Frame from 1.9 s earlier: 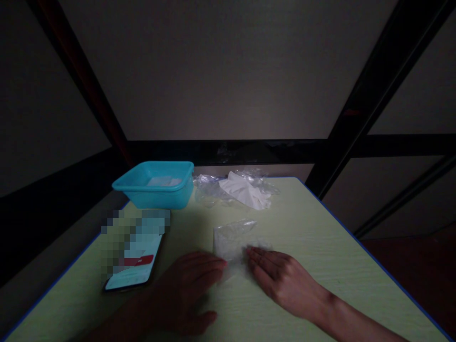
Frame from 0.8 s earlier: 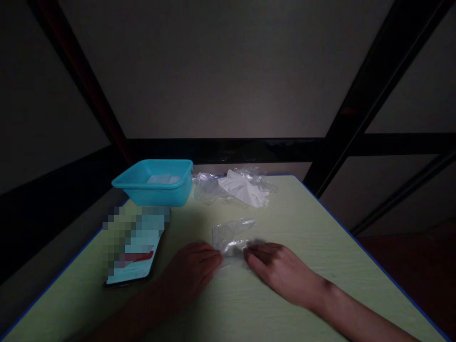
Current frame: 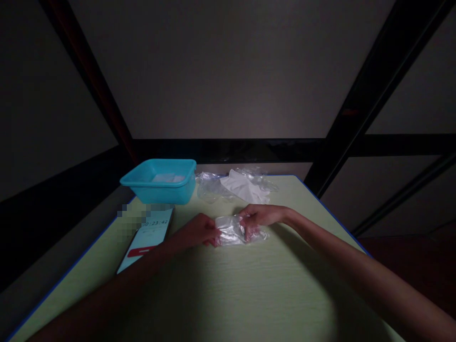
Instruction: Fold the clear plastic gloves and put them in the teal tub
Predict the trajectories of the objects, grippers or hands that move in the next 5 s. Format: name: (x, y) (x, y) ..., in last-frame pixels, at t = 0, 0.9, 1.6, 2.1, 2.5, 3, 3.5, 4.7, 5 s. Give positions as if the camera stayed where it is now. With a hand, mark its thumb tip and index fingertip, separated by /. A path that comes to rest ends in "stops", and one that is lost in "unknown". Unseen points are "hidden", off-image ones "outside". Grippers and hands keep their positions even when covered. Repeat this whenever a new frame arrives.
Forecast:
left hand: (223, 233)/(219, 243) (213, 240)/(221, 220) (221, 262)/(228, 231) (220, 262)/(233, 238) (221, 263)/(234, 239) unknown
right hand: (242, 227)/(249, 230) (241, 223)/(242, 214) (253, 229)/(251, 210) (265, 228)/(259, 207) (238, 278)/(233, 236) (259, 285)/(252, 237) (225, 255)/(228, 219) (234, 243)/(236, 216) (234, 244)/(237, 216)

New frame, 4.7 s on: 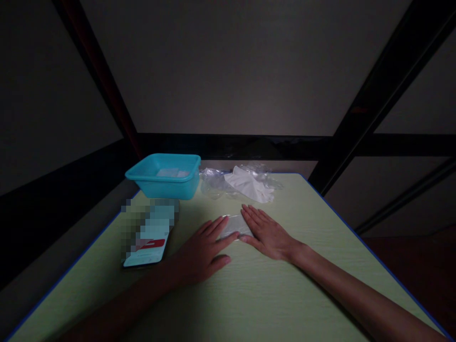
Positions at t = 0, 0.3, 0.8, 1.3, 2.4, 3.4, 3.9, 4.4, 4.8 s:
clear plastic glove: (237, 226) (237, 226) (237, 226) (238, 225) (238, 230) (243, 257) (241, 252) (234, 250) (236, 254)
left hand: (225, 259)/(238, 235) (225, 259)/(237, 235) (225, 258)/(235, 229) (222, 259)/(227, 219) (222, 239)/(229, 239) (217, 213)/(239, 245) (233, 247)/(233, 247) (229, 244)/(229, 247) (229, 244)/(228, 249)
right hand: (238, 239)/(240, 212) (238, 240)/(241, 212) (241, 240)/(243, 211) (249, 238)/(247, 236) (248, 244)/(247, 243) (250, 238)/(248, 258) (246, 232)/(242, 240) (245, 248)/(241, 245) (247, 247)/(243, 248)

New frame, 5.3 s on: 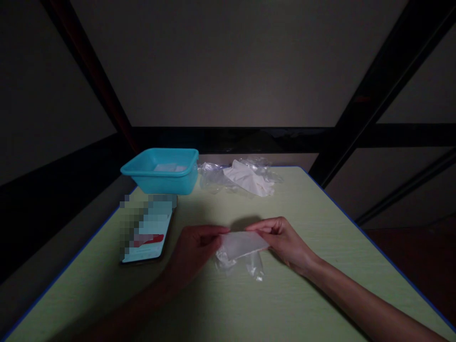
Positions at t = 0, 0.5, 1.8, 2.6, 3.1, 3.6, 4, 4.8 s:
clear plastic glove: (241, 251) (242, 255) (238, 243) (237, 244) (237, 242) stops
right hand: (249, 237)/(246, 231) (252, 239)/(249, 234) (248, 241)/(244, 222) (244, 244)/(235, 228) (244, 250)/(236, 225) (247, 250)/(237, 219) (246, 256)/(240, 213) (249, 240)/(250, 239)

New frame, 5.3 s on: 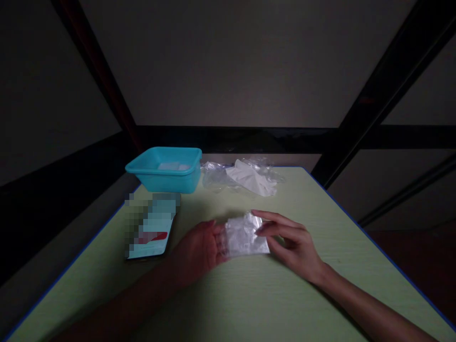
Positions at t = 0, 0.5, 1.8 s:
left hand: (222, 221)/(238, 230) (235, 238)/(240, 233) (232, 226)/(237, 232)
right hand: (266, 235)/(254, 240) (252, 234)/(245, 215) (252, 237)/(244, 217)

